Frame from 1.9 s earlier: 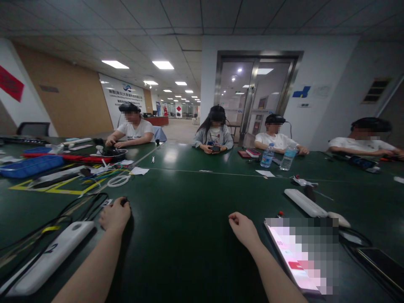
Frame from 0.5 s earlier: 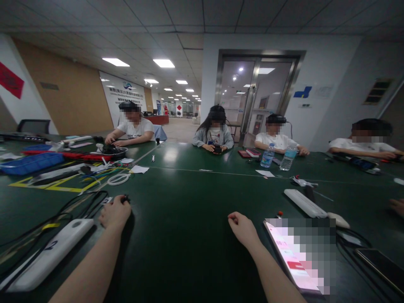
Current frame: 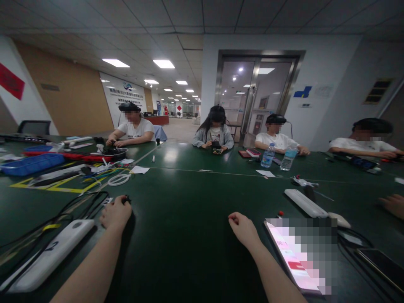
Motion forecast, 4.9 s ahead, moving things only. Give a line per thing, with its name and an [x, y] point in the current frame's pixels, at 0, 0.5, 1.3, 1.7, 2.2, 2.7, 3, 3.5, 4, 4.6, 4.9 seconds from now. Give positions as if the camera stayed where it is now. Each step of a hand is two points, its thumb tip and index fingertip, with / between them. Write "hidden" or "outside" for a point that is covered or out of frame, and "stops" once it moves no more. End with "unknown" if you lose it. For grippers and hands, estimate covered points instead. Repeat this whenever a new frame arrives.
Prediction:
small black device: [126, 200] [126, 200] [126, 200] [127, 200] [174, 203] [203, 230] stops
left hand: [127, 200]/[124, 198] [126, 200]/[124, 198] [127, 200]/[125, 198] [127, 200]/[122, 197] [173, 209]/[172, 196] [201, 239]/[205, 215] [201, 239]/[205, 214] [201, 238]/[206, 214] [201, 238]/[205, 215] [202, 239]/[206, 217] [201, 238]/[206, 226]

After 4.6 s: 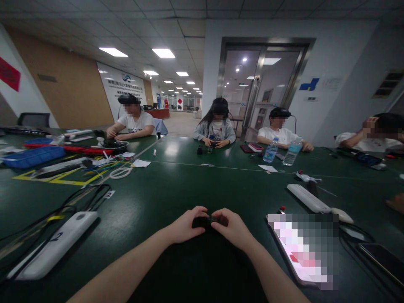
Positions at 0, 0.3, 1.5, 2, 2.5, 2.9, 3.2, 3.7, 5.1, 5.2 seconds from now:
small black device: [204, 222] [204, 223] [198, 213] [131, 192] [131, 193] [131, 193] [130, 192] [145, 191] [205, 223] [205, 223]
left hand: [204, 232]/[208, 211] [203, 231]/[208, 220] [192, 220]/[202, 217] [131, 194]/[132, 189] [131, 194]/[130, 189] [130, 194]/[130, 191] [131, 193]/[129, 190] [144, 193]/[143, 188] [201, 232]/[207, 209] [202, 232]/[207, 209]
right hand: [214, 223]/[211, 218] [211, 231]/[208, 225] [215, 226]/[214, 217] [226, 215]/[223, 212] [227, 215]/[224, 213] [227, 214]/[224, 213] [227, 214]/[223, 213] [226, 214]/[224, 213] [246, 198]/[246, 199] [246, 198]/[246, 200]

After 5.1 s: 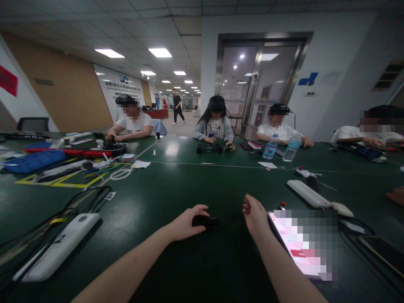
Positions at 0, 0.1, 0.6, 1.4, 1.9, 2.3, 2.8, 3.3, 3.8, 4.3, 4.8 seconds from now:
small black device: [206, 221] [205, 221] [205, 221] [206, 222] [203, 221] [203, 222] [203, 221] [167, 193] [132, 194] stops
left hand: [203, 230]/[208, 207] [203, 230]/[208, 208] [203, 230]/[208, 209] [203, 230]/[208, 209] [203, 231]/[209, 212] [204, 230]/[211, 220] [202, 231]/[213, 228] [164, 198]/[170, 194] [132, 194]/[131, 191] stops
right hand: [246, 195]/[246, 196] [246, 196]/[246, 197] [245, 196]/[246, 197] [234, 197]/[236, 195] [211, 229]/[208, 224] [211, 231]/[208, 225] [211, 232]/[208, 225] [223, 212]/[222, 207] stops

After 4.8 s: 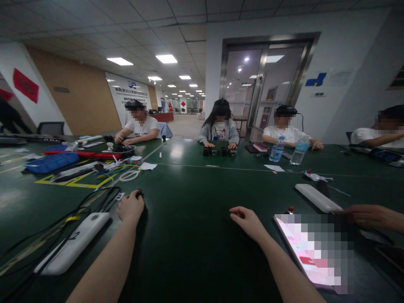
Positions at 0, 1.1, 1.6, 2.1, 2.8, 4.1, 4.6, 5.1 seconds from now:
left hand: [140, 194]/[138, 192] [139, 195]/[138, 192] [139, 195]/[138, 192] [139, 195]/[138, 193] [140, 195]/[137, 192] [140, 196]/[134, 195] [139, 196]/[133, 196] [137, 197]/[129, 199]

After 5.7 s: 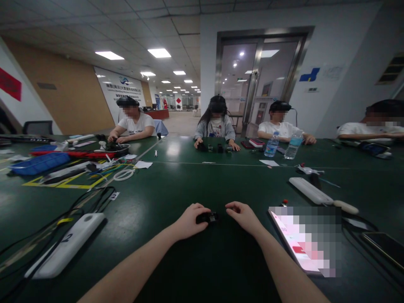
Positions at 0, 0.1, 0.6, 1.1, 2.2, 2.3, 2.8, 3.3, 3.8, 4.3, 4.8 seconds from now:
small black device: [206, 218] [206, 220] [206, 220] [207, 219] [208, 220] [207, 220] [205, 220] [208, 215] [142, 192] [137, 193] [136, 193]
left hand: [205, 222]/[209, 211] [207, 227]/[212, 214] [207, 228]/[212, 217] [207, 227]/[212, 215] [206, 227]/[212, 214] [206, 228]/[212, 216] [206, 228]/[210, 214] [200, 222]/[210, 218] [143, 192]/[143, 189] [137, 193]/[135, 191] [136, 193]/[134, 191]
right hand: [227, 210]/[225, 207] [226, 210]/[224, 208] [215, 224]/[212, 219] [239, 194]/[238, 195] [220, 213]/[217, 206] [216, 220]/[211, 213] [214, 227]/[208, 222] [218, 223]/[215, 212] [237, 207]/[235, 204] stops

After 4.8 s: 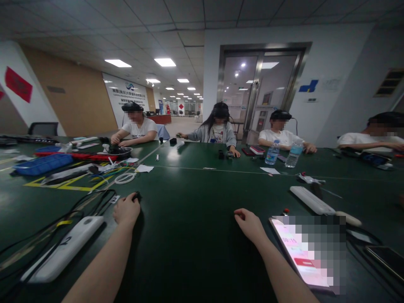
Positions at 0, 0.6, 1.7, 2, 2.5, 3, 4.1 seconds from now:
small black device: [136, 197] [137, 198] [137, 197] [137, 197] [136, 197] [135, 197] [207, 229]
left hand: [136, 197]/[135, 194] [135, 198]/[134, 195] [136, 198]/[135, 195] [136, 198]/[134, 195] [136, 198]/[134, 195] [137, 198]/[128, 199] [207, 238]/[211, 219]
right hand: [237, 216]/[234, 214] [237, 216]/[234, 214] [237, 216]/[234, 213] [237, 216]/[234, 213] [237, 216]/[233, 214] [237, 216]/[234, 214] [216, 241]/[213, 234]

